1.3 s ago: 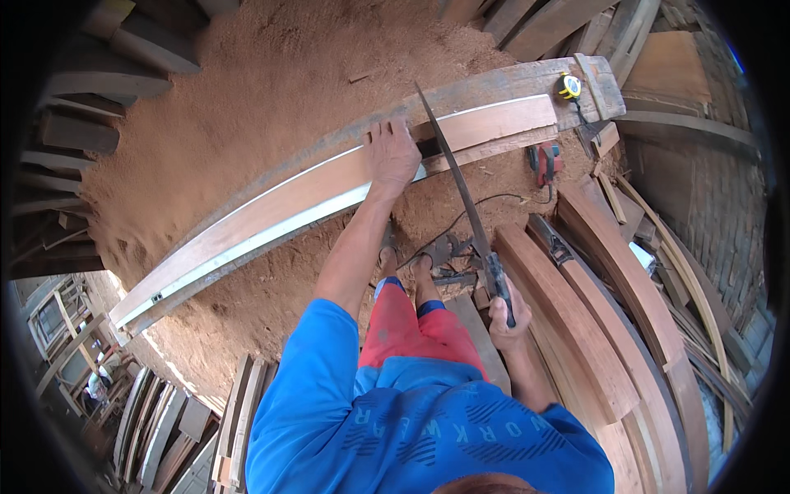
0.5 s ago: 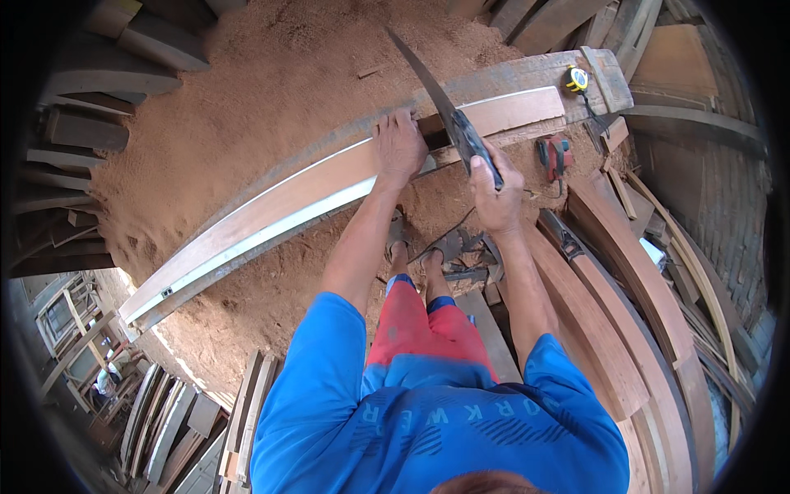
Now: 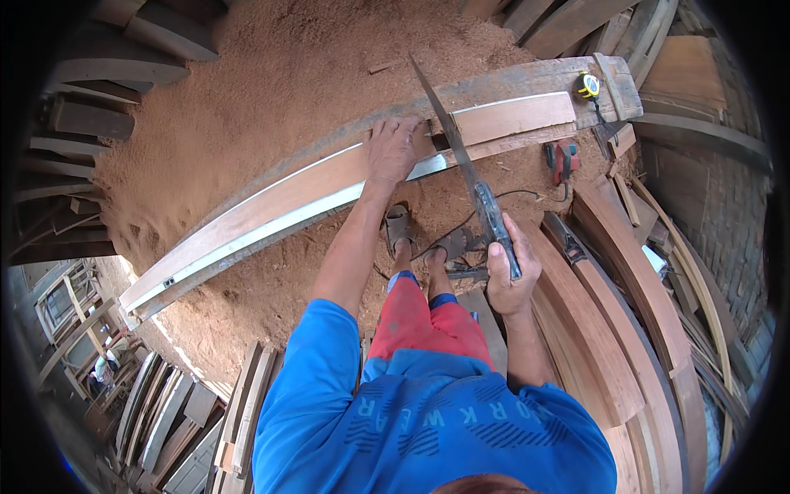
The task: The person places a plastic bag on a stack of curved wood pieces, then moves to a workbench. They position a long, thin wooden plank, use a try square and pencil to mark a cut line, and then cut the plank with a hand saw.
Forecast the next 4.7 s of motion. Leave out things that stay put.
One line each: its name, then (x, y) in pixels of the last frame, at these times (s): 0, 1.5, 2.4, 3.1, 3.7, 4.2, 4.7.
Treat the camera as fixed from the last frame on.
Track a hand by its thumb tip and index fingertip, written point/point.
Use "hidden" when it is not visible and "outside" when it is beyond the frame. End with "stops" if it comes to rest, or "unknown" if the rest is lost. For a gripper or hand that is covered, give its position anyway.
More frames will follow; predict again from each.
hand saw with black handle: (468, 173) (436, 126) (440, 132) (300, 158) (299, 169) (310, 162) (326, 153)
left hand: (410, 133)/(418, 120) (407, 137)/(417, 123) (376, 118)/(388, 99) (291, 226)/(335, 95) (285, 226)/(331, 103) (279, 189)/(348, 91) (300, 119)/(345, 112)
right hand: (494, 245)/(509, 216) (470, 191)/(475, 168) (546, 226)/(512, 193) (504, 257)/(459, 237) (506, 264)/(463, 241) (493, 278)/(450, 252) (397, 312)/(414, 284)

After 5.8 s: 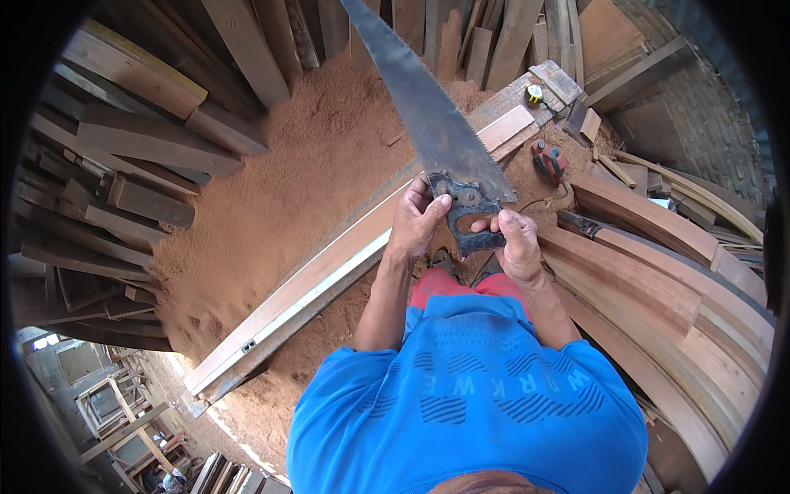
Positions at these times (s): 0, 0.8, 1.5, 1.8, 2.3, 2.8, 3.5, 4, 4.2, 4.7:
hand saw with black handle: (434, 130) (484, 167) (489, 227) (483, 253) (526, 245) (559, 202) (523, 170) (515, 221) (497, 230) (459, 247)
left hand: (447, 193)/(448, 177) (446, 237)/(443, 213) (458, 267)/(456, 259) (461, 279)/(458, 277) (499, 273)/(497, 264) (508, 228)/(514, 209) (475, 173)/(480, 169) (484, 221)/(484, 221) (468, 232)/(469, 234) (435, 254)/(434, 255)
right hand: (505, 212)/(494, 230) (452, 237)/(460, 236) (469, 257)/(471, 258) (510, 273)/(506, 273) (531, 300)/(527, 307) (535, 249)/(531, 255) (482, 310)/(476, 311) (473, 310)/(468, 310) (482, 305)/(477, 306) (493, 297)/(491, 298)

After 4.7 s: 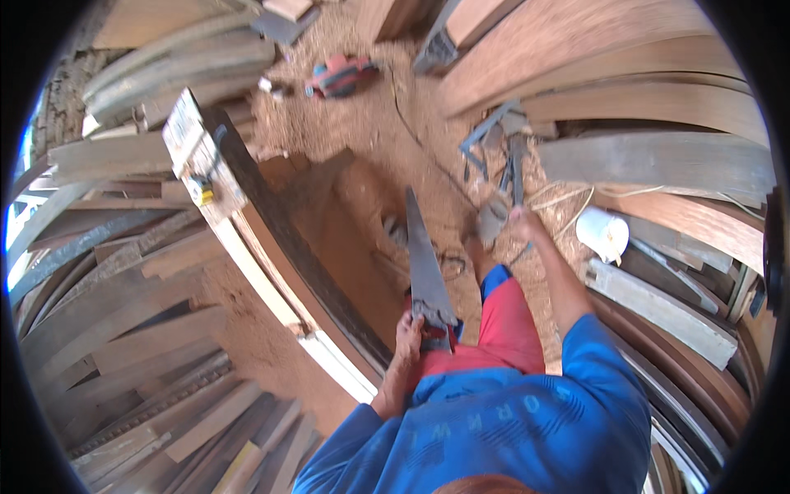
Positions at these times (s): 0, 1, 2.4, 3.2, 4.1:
hand saw with black handle: (425, 272) (407, 277) (420, 258) (146, 345) (154, 373)
red-handled pliers: hidden hidden (497, 191) (503, 279) (290, 433)
left hand: (421, 315)/(423, 314) (415, 329)/(414, 325) (418, 314)/(418, 307) (255, 407)/(242, 378) (227, 401)/(197, 386)
right hand: (509, 219)/(510, 219) (487, 138)/(511, 129) (506, 195)/(512, 189) (486, 285)/(490, 285) (336, 465)/(325, 437)

